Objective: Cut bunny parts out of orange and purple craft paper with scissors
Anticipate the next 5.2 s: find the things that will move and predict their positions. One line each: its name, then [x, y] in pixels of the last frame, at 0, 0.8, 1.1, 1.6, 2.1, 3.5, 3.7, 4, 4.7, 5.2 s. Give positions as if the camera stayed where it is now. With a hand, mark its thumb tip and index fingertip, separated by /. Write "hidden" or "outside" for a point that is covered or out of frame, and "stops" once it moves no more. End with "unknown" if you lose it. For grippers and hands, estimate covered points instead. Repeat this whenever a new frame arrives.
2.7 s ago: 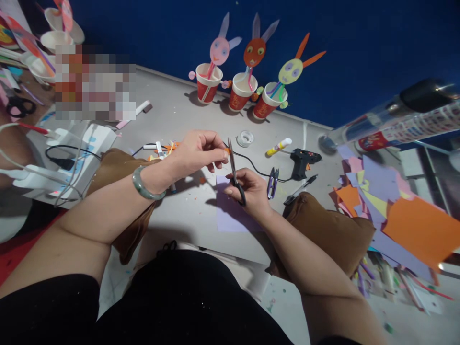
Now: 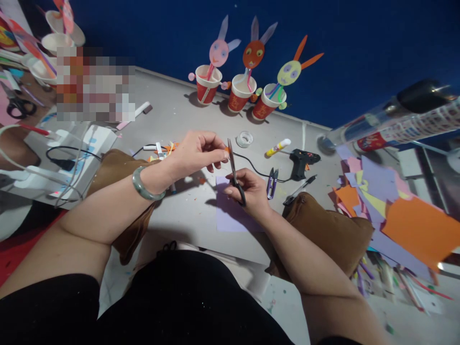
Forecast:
black-handled scissors: [234, 174] [233, 175] [233, 174] [233, 174] [233, 174] [247, 169] [251, 163] [248, 165] stops
small orange paper circle: [228, 150] [226, 151] [226, 151] [226, 150] [226, 149] [218, 158] [204, 173] [203, 175] [205, 172] [201, 176]
left hand: [228, 156]/[225, 156] [226, 158]/[224, 159] [225, 157]/[224, 158] [225, 155]/[223, 155] [224, 155]/[222, 154] [217, 159]/[215, 161] [203, 174]/[200, 175] [196, 172]/[193, 175] [201, 170]/[205, 171] [193, 170]/[199, 173]
right hand: [220, 191]/[229, 180] [219, 192]/[228, 181] [219, 192]/[229, 181] [219, 192]/[228, 181] [219, 192]/[228, 182] [230, 175]/[239, 172] [237, 168]/[243, 168] [234, 171]/[240, 169] stops

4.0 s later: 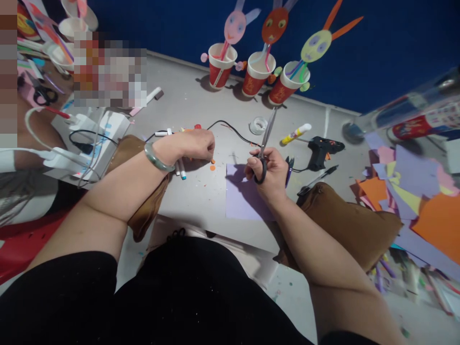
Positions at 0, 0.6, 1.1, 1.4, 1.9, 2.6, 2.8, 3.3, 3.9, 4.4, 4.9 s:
black-handled scissors: [262, 150] [261, 150] [259, 151] [259, 152] [257, 151] [256, 151] [256, 150] [258, 151] [250, 156] [256, 157] [265, 150]
small orange paper circle: [213, 162] [216, 158] [211, 162] [211, 162] [207, 163] [205, 166] stops
small orange paper circle: [213, 168] [213, 168] [213, 168] [213, 168] [213, 168] [213, 168] [213, 168] [213, 167] [236, 163] [238, 163] [241, 161]
left hand: [206, 159]/[204, 162] [212, 156]/[216, 158] [203, 156]/[209, 160] [202, 155]/[208, 160] [202, 158]/[206, 162] [203, 161]/[204, 165] [206, 159]/[207, 163] [212, 162]/[214, 166] [228, 163]/[230, 164] [230, 162]/[235, 162] [231, 147]/[237, 146]
right hand: [246, 156]/[253, 155] [245, 156]/[252, 156] [244, 157]/[251, 156] [243, 157]/[251, 156] [240, 159]/[250, 156] [239, 159]/[248, 157] [237, 159]/[248, 157] [239, 160]/[249, 156] [230, 169]/[245, 156] [233, 168]/[248, 155] [243, 160]/[254, 150]

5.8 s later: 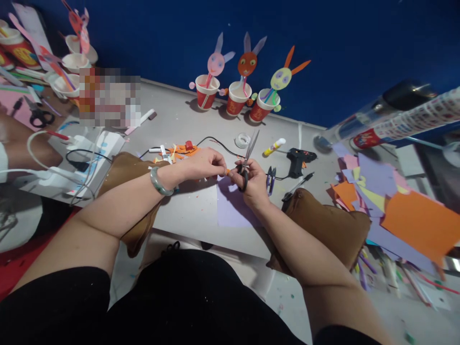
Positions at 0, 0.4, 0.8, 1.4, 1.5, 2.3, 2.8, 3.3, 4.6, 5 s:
black-handled scissors: [246, 164] [246, 163] [246, 162] [246, 163] [246, 163] [246, 165] [233, 171] stops
small orange paper circle: [228, 172] [227, 172] [227, 172] [227, 170] [228, 171] [230, 161] [230, 152] stops
left hand: [224, 172]/[224, 175] [225, 172]/[224, 174] [222, 166]/[222, 169] [215, 141]/[218, 140] [222, 152]/[224, 154] [230, 161]/[227, 164] [231, 151]/[227, 155] [230, 152]/[226, 157] [230, 157]/[226, 158] [229, 156]/[225, 158]
right hand: [225, 174]/[237, 164] [226, 173]/[237, 164] [226, 172]/[238, 164] [227, 172]/[238, 164] [227, 171]/[238, 164] [228, 172]/[238, 165] [220, 184]/[227, 174] stops

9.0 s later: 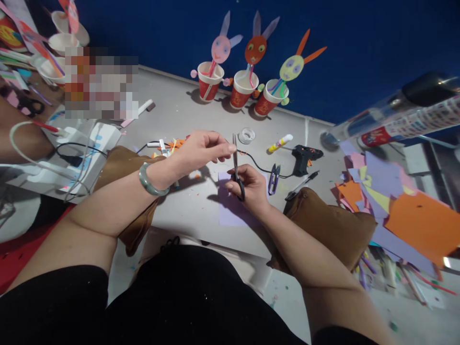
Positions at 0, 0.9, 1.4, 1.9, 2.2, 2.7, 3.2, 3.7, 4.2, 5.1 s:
left hand: [236, 147]/[228, 155] [229, 154]/[226, 157] [228, 154]/[226, 156] [228, 153]/[226, 155] [230, 142]/[226, 155] [230, 153]/[226, 155] [230, 152]/[225, 154] [230, 155]/[226, 156] [228, 154]/[224, 155] [230, 143]/[225, 154]

